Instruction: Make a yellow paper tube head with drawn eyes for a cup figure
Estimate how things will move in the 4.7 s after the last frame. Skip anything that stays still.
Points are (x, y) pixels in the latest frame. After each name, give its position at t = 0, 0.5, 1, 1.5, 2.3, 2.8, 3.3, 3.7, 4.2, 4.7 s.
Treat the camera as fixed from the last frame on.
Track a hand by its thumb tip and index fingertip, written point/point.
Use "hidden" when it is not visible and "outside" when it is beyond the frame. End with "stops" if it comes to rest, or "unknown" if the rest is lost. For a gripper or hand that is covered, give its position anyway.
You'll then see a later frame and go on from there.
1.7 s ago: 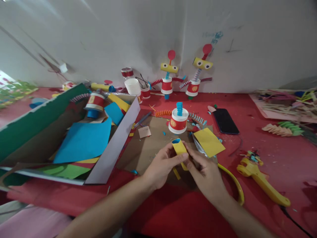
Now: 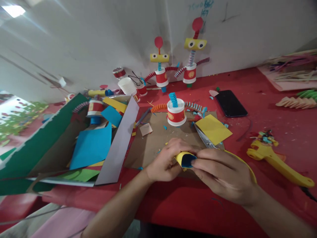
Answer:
yellow paper tube with blue lining: (184, 159) (183, 162) (183, 160) (183, 157) (180, 150) (180, 152) (180, 152) (180, 152) (184, 152) (192, 137)
left hand: (188, 166)/(197, 156) (182, 163)/(196, 154) (181, 160)/(194, 153) (179, 159)/(191, 152) (189, 161)/(190, 148) (189, 159)/(191, 150) (190, 159)/(191, 150) (189, 160)/(190, 150) (193, 165)/(194, 151) (183, 146)/(176, 143)
right hand: (198, 165)/(191, 167) (196, 167)/(188, 171) (195, 165)/(188, 167) (195, 164)/(191, 164) (204, 148)/(204, 156) (205, 141)/(204, 145) (202, 142)/(205, 144) (208, 140)/(215, 159) (189, 150)/(192, 159) (203, 135)/(198, 137)

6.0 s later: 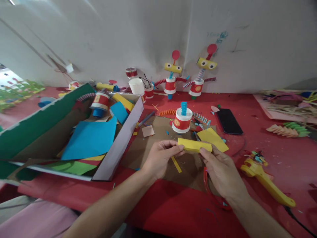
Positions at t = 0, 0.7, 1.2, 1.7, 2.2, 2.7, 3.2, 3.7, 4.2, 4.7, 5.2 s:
yellow paper tube with blue lining: (195, 145) (200, 150) (198, 149) (195, 147) (195, 145) (196, 146) (197, 146) (185, 152) (186, 158) (186, 165) (187, 169)
left hand: (186, 146)/(184, 147) (190, 152)/(188, 153) (189, 150)/(186, 153) (187, 148)/(185, 151) (187, 148)/(186, 151) (188, 150)/(187, 150) (187, 149)/(185, 144) (180, 144)/(188, 144) (187, 168)/(186, 162) (195, 178)/(193, 172) (185, 176)/(195, 173)
right hand: (201, 148)/(197, 143) (196, 153)/(197, 145) (196, 152)/(196, 145) (197, 151)/(193, 146) (198, 149)/(195, 148) (198, 150)/(194, 145) (198, 150)/(195, 146) (192, 161)/(187, 155) (202, 164)/(205, 151) (207, 159)/(201, 152) (198, 169)/(191, 164)

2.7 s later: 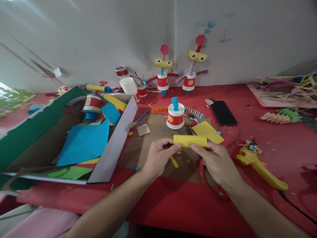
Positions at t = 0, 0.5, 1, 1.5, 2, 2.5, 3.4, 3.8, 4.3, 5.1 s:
yellow paper tube with blue lining: (190, 141) (190, 140) (179, 148) (181, 153) (180, 160) (182, 164) (200, 159) (191, 156) (187, 151) (189, 154)
left hand: (182, 145)/(181, 146) (181, 144)/(179, 140) (174, 140)/(182, 139) (182, 163)/(181, 157) (190, 172)/(187, 166) (180, 171)/(190, 167) (185, 157)/(191, 148) (172, 148)/(187, 143) (175, 152)/(182, 149) (175, 149)/(179, 149)
right hand: (192, 145)/(188, 140) (191, 144)/(189, 141) (187, 155)/(181, 150) (195, 157)/(197, 145) (200, 152)/(193, 146) (193, 163)/(185, 159) (190, 156)/(190, 154) (189, 156)/(190, 151) (191, 156)/(190, 148) (197, 157)/(188, 154)

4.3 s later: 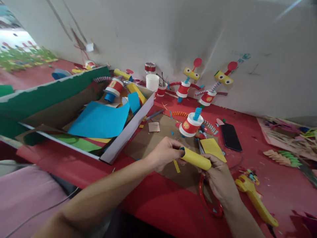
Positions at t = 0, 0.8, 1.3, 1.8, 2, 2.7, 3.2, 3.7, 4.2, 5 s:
yellow paper tube with blue lining: (195, 159) (198, 163) (194, 159) (197, 154) (199, 154) (200, 151) (198, 152) (194, 152) stops
left hand: (185, 156)/(192, 156) (186, 154)/(192, 154) (180, 154)/(197, 153) (181, 150)/(199, 154) (185, 149)/(194, 139) (200, 162)/(201, 153) (198, 158)/(199, 151) (197, 156)/(194, 155) (193, 150)/(192, 156) (194, 151)/(193, 150)
right hand: (197, 165)/(198, 157) (202, 168)/(196, 163) (208, 163)/(203, 151) (206, 157)/(205, 156) (208, 156)/(208, 158) (205, 161)/(204, 159) (203, 164)/(202, 161) (198, 159)/(196, 158) (197, 156)/(194, 157) (200, 155)/(196, 161)

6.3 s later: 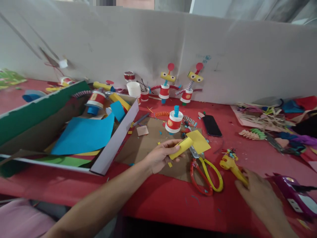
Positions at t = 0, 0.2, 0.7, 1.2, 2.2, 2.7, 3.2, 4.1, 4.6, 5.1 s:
yellow paper tube with blue lining: (181, 148) (181, 148) (183, 148) (180, 149) (181, 148) (182, 148) (176, 143) (181, 145) (181, 147) (183, 149)
yellow hot glue gun: (234, 168) (233, 167) (231, 171) (212, 166) (218, 162) (230, 160) (233, 163) (237, 167) stops
left hand: (180, 147)/(184, 141) (179, 150)/(183, 143) (180, 149)/(180, 145) (179, 151)/(180, 145) (180, 151)/(181, 145) (180, 149)/(180, 143) (174, 143)/(175, 138) (180, 148)/(180, 141) (181, 149)/(182, 141) (181, 152)/(186, 143)
right hand: (239, 178)/(241, 169) (236, 175)/(238, 164) (223, 177)/(223, 186) (210, 171)/(212, 190) (215, 168)/(209, 171) (228, 165)/(232, 163) (209, 143)/(204, 141) (189, 145)/(186, 149) (189, 144)/(187, 147) (190, 145)/(187, 145)

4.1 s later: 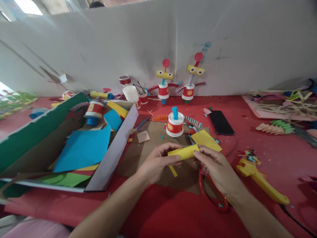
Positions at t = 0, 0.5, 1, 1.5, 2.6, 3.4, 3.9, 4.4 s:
left hand: (182, 157)/(182, 149) (184, 159)/(185, 148) (185, 163)/(189, 150) stops

